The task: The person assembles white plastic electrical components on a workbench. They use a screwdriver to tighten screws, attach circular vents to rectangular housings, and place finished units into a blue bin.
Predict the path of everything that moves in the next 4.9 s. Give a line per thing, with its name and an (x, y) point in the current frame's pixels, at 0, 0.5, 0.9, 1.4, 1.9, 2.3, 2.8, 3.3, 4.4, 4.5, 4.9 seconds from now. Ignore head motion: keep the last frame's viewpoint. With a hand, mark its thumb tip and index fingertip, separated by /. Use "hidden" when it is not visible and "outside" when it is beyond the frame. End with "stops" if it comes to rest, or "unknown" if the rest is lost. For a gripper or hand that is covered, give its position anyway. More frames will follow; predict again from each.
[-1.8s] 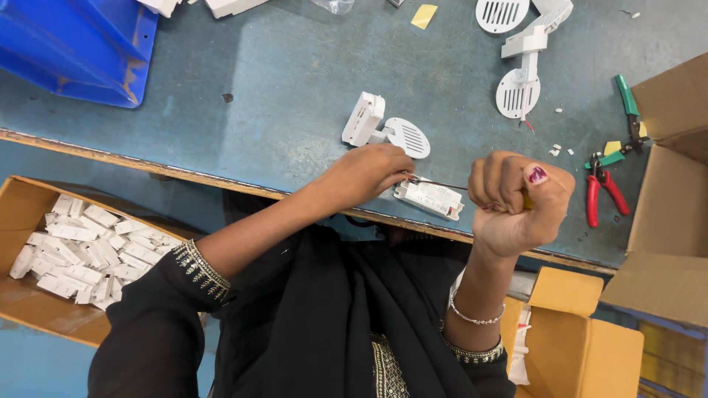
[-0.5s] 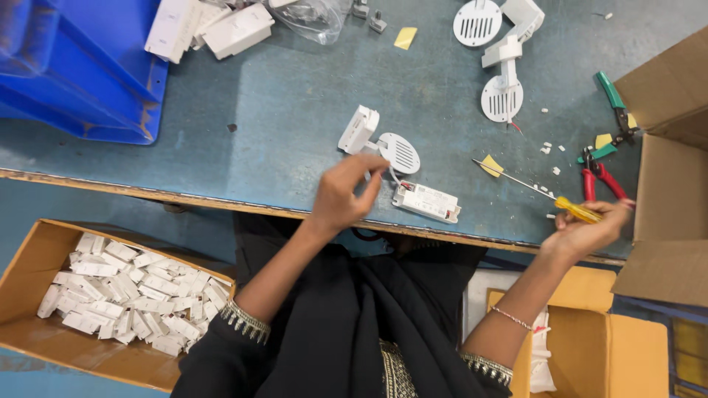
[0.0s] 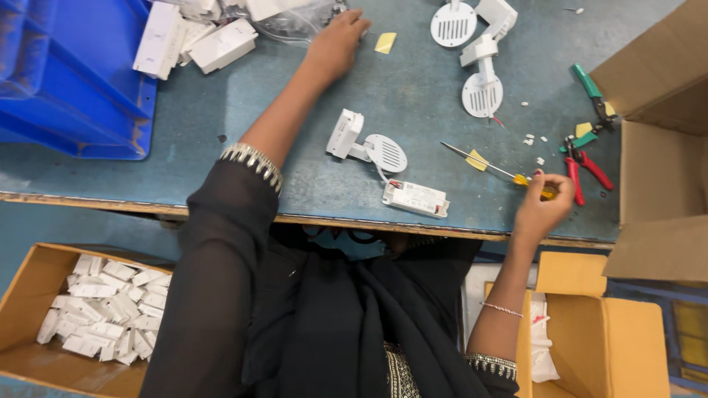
yellow-handled screwdriver: (507, 175) (492, 183) (486, 191) stops
white housing with round vent: (363, 146) (363, 146) (363, 146) (356, 156) stops
small grey terminal cap: (368, 64) (388, 97) (385, 213) (414, 197) (417, 195) stops
left hand: (355, 37)/(364, 22) (377, 95)/(376, 103) (383, 206)/(389, 209) (373, 195)/(373, 181) (371, 193)/(371, 183) stops
right hand: (539, 172)/(543, 181) (500, 189)/(510, 178) (388, 226)/(391, 202) (417, 212)/(425, 191) (428, 204)/(429, 191) stops

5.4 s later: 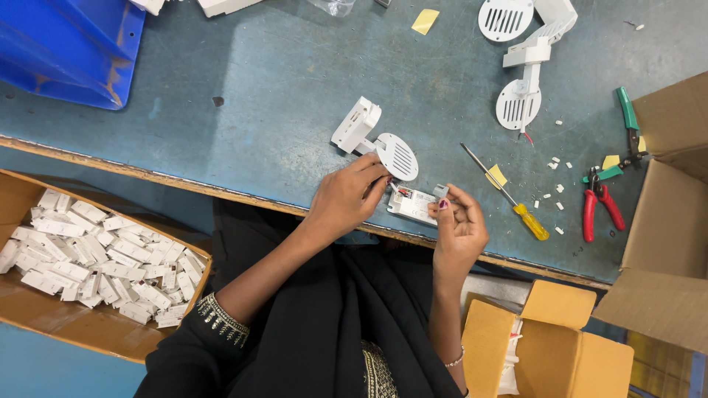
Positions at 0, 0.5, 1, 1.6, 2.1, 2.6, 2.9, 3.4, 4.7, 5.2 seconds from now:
small grey terminal cap: (440, 191) (436, 195) (410, 192) (408, 192) (405, 192) (406, 193) (404, 196) (404, 192) hidden hidden
left hand: (385, 181)/(389, 172) (383, 180)/(389, 171) (383, 181)/(388, 172) (383, 181)/(387, 173) (386, 181)/(391, 170) (391, 186)/(391, 170) (401, 211)/(403, 179) (397, 201)/(399, 178) unknown
right hand: (443, 202)/(450, 187) (435, 206)/(447, 188) (413, 204)/(415, 180) (409, 203)/(414, 184) (411, 200)/(415, 187) (408, 208)/(417, 184) (405, 217)/(416, 197) (403, 212)/(418, 192) (465, 186)/(465, 183) (462, 184)/(463, 180)

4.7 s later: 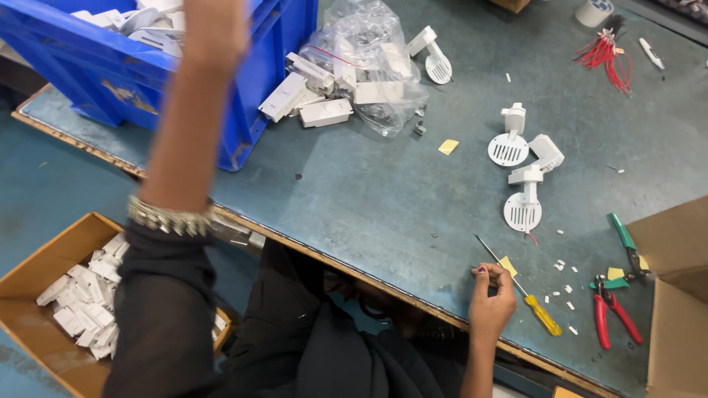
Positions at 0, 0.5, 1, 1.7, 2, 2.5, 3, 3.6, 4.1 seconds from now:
white housing with round vent: (430, 55) (430, 55) (429, 44) (510, 37) (477, 96) (421, 219) stops
right hand: (484, 269)/(483, 267) (481, 266)/(482, 263) (482, 265)/(483, 264) (480, 263)/(481, 262) (477, 265)/(476, 264) (456, 262)/(464, 246) (449, 257)/(450, 249) stops

